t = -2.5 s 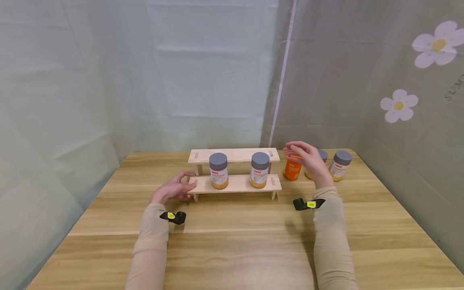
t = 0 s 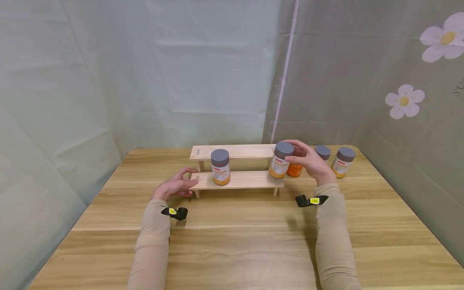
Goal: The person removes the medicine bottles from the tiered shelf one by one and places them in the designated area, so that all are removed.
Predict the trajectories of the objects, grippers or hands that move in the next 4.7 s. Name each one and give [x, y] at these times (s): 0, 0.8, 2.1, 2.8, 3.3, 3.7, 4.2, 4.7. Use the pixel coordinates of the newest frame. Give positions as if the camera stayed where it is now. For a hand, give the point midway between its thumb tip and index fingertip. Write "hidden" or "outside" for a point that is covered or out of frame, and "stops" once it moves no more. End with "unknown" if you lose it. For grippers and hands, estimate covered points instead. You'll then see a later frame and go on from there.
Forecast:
gray-capped medicine bottle: [281, 160] [302, 166] [302, 176] stops
right hand: [276, 151] [299, 157] [298, 165] [295, 152] [284, 148] [277, 148] [263, 143] [241, 150]

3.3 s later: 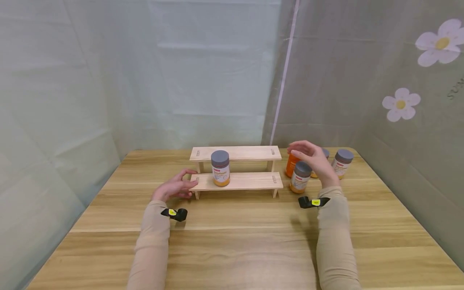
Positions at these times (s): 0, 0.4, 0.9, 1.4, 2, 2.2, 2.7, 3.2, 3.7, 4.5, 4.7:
gray-capped medicine bottle: [220, 168] [220, 168] [220, 168] [220, 168] [220, 168] [220, 168] [221, 167] [220, 167] [218, 169] [234, 166] [242, 169]
right hand: [283, 149] [277, 149] [262, 145] [241, 151] [227, 159] [221, 162] [218, 165] [214, 167] [211, 168] [226, 166] [234, 167]

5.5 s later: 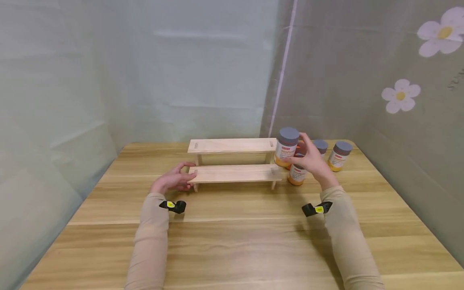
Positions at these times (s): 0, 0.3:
gray-capped medicine bottle: [286, 147] [303, 142]
right hand: [279, 147] [296, 141]

